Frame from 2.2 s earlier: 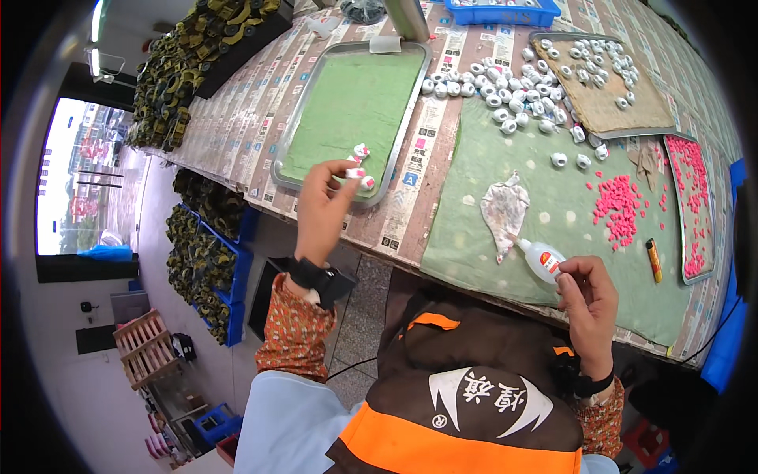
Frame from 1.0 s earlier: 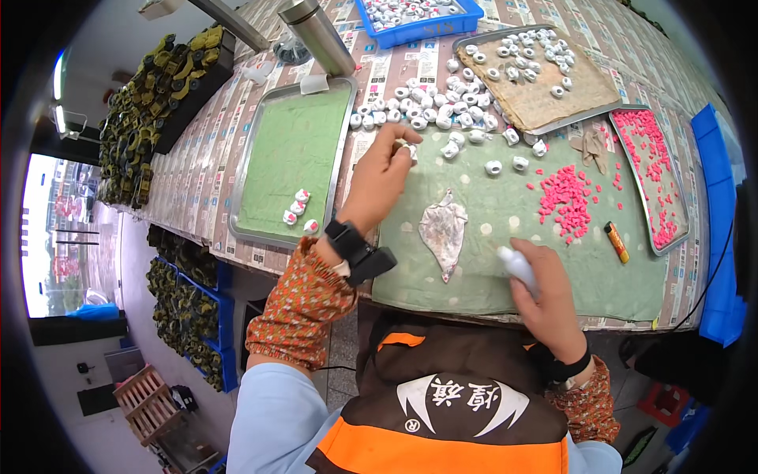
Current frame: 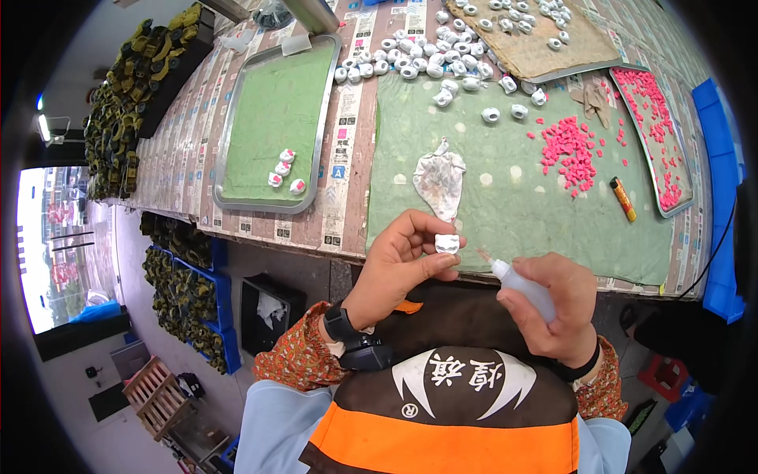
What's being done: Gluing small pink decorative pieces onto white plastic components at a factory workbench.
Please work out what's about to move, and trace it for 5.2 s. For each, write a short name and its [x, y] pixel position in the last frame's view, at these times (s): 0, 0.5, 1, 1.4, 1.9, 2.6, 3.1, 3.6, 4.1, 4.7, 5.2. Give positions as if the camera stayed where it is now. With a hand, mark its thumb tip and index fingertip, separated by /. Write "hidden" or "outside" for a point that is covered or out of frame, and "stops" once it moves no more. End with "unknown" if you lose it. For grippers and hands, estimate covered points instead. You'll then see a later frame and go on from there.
white glue bottle: [526, 290] [513, 294] [505, 294] [514, 235] [489, 218] stops
white plastic component: [447, 243] [443, 249] [445, 254] [440, 249] [433, 243] [437, 240] [442, 233] [454, 238] [456, 250] [456, 254] [450, 258]
small pink decorative piece: hidden hidden hidden hidden hidden hidden hidden [472, 244] [462, 252] [462, 257] [457, 261]
left hand: [447, 257]/[447, 228] [442, 263]/[444, 235] [445, 268]/[447, 241] [438, 260]/[446, 237] [431, 253]/[436, 227] [432, 248]/[446, 223] [438, 241]/[449, 221] [450, 250]/[451, 223] [452, 262]/[454, 236] [447, 260]/[454, 240] [445, 269]/[449, 246]
right hand: [501, 294]/[519, 271] [492, 301]/[506, 276] [488, 301]/[498, 273] [499, 242]/[512, 219] [553, 191]/[557, 183] [559, 171]/[560, 164] [540, 176]/[544, 169] [480, 252]/[488, 238] [476, 259]/[484, 248] [477, 258]/[471, 251] [463, 260]/[469, 258]

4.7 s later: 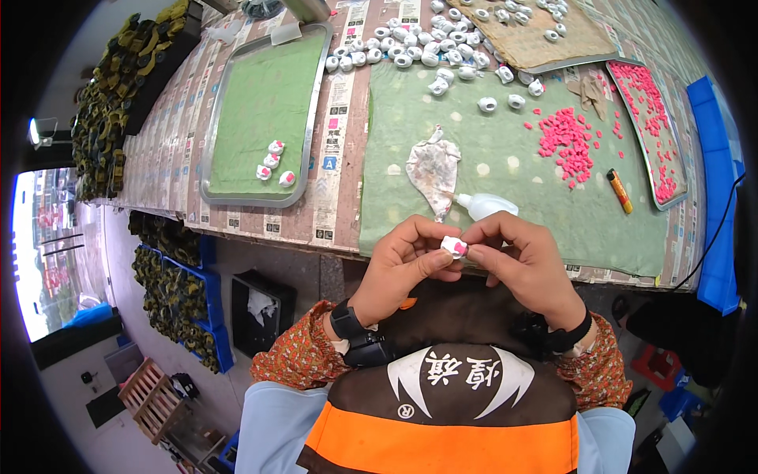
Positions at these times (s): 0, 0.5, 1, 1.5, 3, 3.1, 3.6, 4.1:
white plastic component: [454, 246] [447, 251] [384, 203] [275, 158] hidden hidden [291, 150] [291, 150]
small pink decorative piece: [459, 249] [455, 253] [394, 204] hidden hidden hidden hidden hidden
pile of white plastic components: [424, 47] [424, 47] [424, 47] [424, 47] [429, 69] [433, 75] [413, 91] [421, 82]
left hand: [445, 253]/[451, 232] [443, 262]/[446, 238] [384, 215]/[385, 189] [290, 159]/[285, 143] [429, 87]/[410, 36] [444, 104]/[435, 49] [424, 190]/[426, 120] [418, 223]/[417, 156]
right hand: [475, 250]/[469, 243] [462, 253]/[467, 251] [468, 242]/[468, 233] [550, 222]/[549, 219] [485, 100]/[475, 57] [477, 110]/[460, 62] [494, 97]/[479, 87] [440, 56]/[433, 52]

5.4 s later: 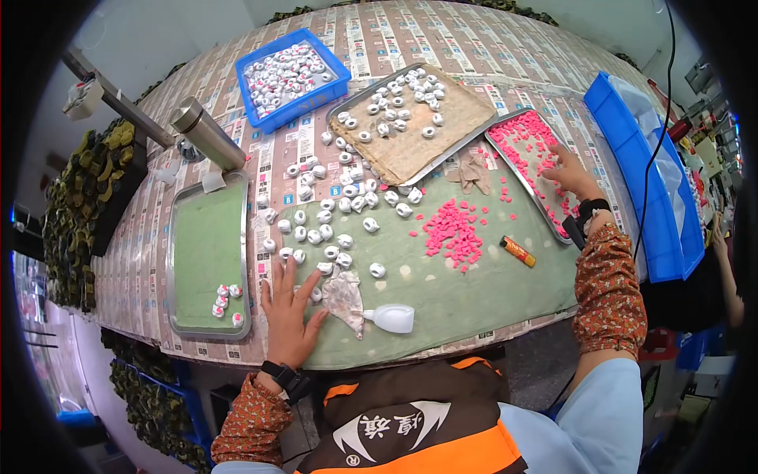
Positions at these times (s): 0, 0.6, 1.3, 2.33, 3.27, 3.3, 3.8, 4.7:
white plastic component: hidden hidden [378, 137] [378, 137] [410, 157] [414, 156] [405, 165] hidden
right hand: [545, 173]/[547, 152] [533, 167]/[531, 162] [426, 106]/[426, 80] [427, 156]/[406, 124] [414, 161]/[415, 150] [417, 162]/[419, 150] [421, 128]/[416, 125] [434, 152]/[418, 134]

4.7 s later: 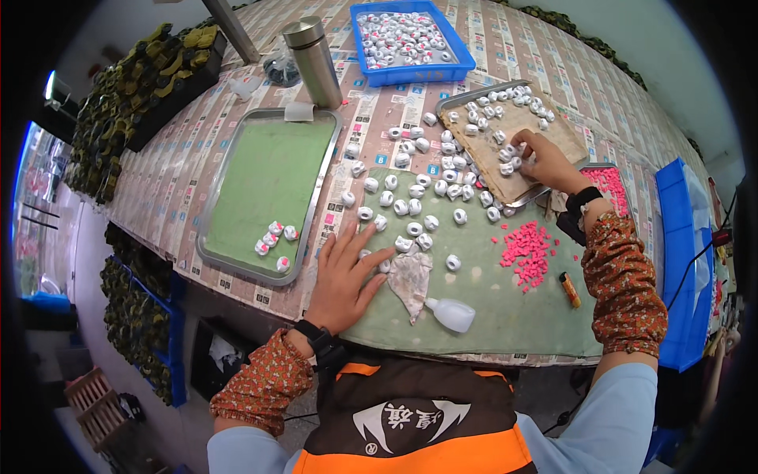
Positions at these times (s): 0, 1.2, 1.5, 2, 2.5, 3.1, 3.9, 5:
white glue bottle: [452, 314] [452, 314] [452, 314] hidden hidden hidden [438, 280] [488, 358]
left hand: [379, 277]/[390, 251] [405, 267]/[418, 245] [430, 301]/[436, 290] [446, 319]/[448, 305] [406, 307]/[410, 296] [416, 323]/[426, 311] [398, 336]/[407, 309] [414, 338]/[421, 313]
right hand: [524, 169]/[516, 147] [523, 186]/[520, 175] [478, 277]/[477, 256] [428, 343]/[428, 333] [410, 362]/[412, 330] [432, 291]/[437, 263] [452, 303]/[453, 283] [473, 370]/[484, 338]

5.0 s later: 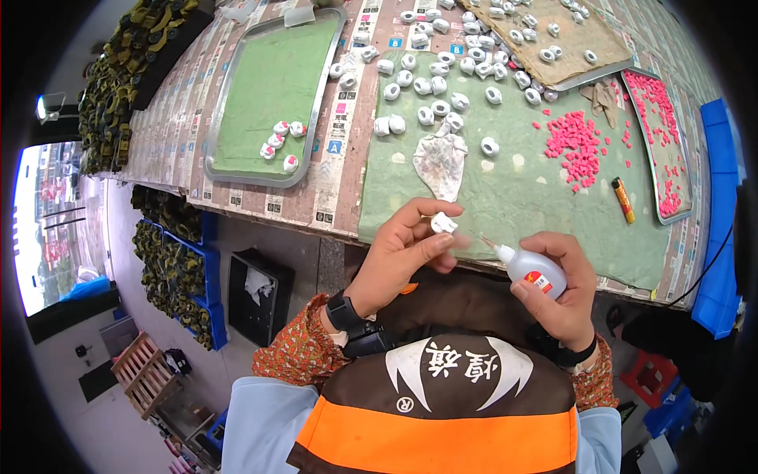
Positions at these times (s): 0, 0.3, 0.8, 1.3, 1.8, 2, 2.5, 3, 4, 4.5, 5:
white glue bottle: [534, 271] [533, 267] [519, 275] [509, 276] [507, 277] [504, 276] [536, 219] [495, 202] stops
white plastic component: [443, 224] [432, 214] [435, 225] [437, 231] [439, 236] [440, 237] [435, 237] [409, 213] [444, 214] [457, 233] [460, 244]
left hand: [446, 240]/[453, 210] [431, 223]/[438, 201] [432, 228]/[439, 213] [433, 237]/[437, 220] [434, 242]/[440, 225] [435, 245]/[441, 227] [429, 238]/[439, 225] [406, 221]/[417, 196] [439, 222]/[447, 202] [455, 243]/[462, 215] [455, 253]/[461, 227]
right hand: [517, 284]/[530, 242] [513, 277]/[528, 242] [500, 283]/[514, 249] [488, 283]/[504, 253] [485, 284]/[501, 253] [484, 284]/[497, 254] [520, 229]/[530, 199] [501, 211]/[502, 183] [527, 195]/[525, 188] [479, 242]/[485, 231] [476, 248]/[482, 239]

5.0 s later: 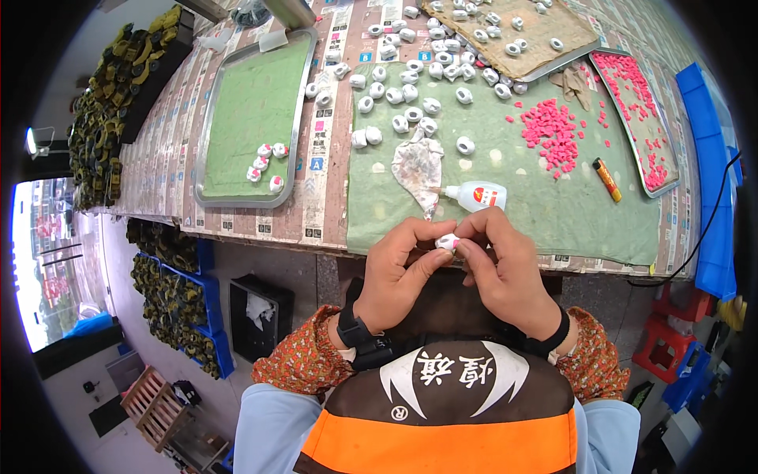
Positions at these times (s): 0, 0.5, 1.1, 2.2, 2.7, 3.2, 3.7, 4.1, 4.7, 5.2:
white plastic component: [447, 243] [444, 241] [442, 242] [377, 223] [418, 220] [422, 227] [426, 235] [419, 230] [415, 227] [416, 235]
small pink decorative piece: [456, 243] [450, 248] [449, 247] [385, 225] [426, 223] [430, 230] [433, 238] [424, 232] [412, 222] hidden
beige wiping cloth: [573, 83] [573, 83] [573, 83] [573, 83] [567, 86] [429, 230] [470, 230] [452, 238] [434, 244] [429, 240]
left hand: [443, 253]/[446, 227] [440, 252]/[444, 224] [437, 252]/[440, 228] [372, 229]/[378, 211] [412, 228]/[416, 206] [424, 237]/[427, 214] [422, 246]/[422, 220] [413, 237]/[423, 218] [398, 230]/[424, 223] [407, 234]/[428, 229]
right hand: [462, 245]/[467, 236] [471, 249]/[471, 231] [499, 236]/[499, 227] [532, 143]/[529, 128] [571, 89]/[577, 88] [451, 244]/[434, 213] [487, 235]/[475, 205] [483, 234]/[470, 213] [462, 244]/[446, 219] [450, 248]/[435, 223]

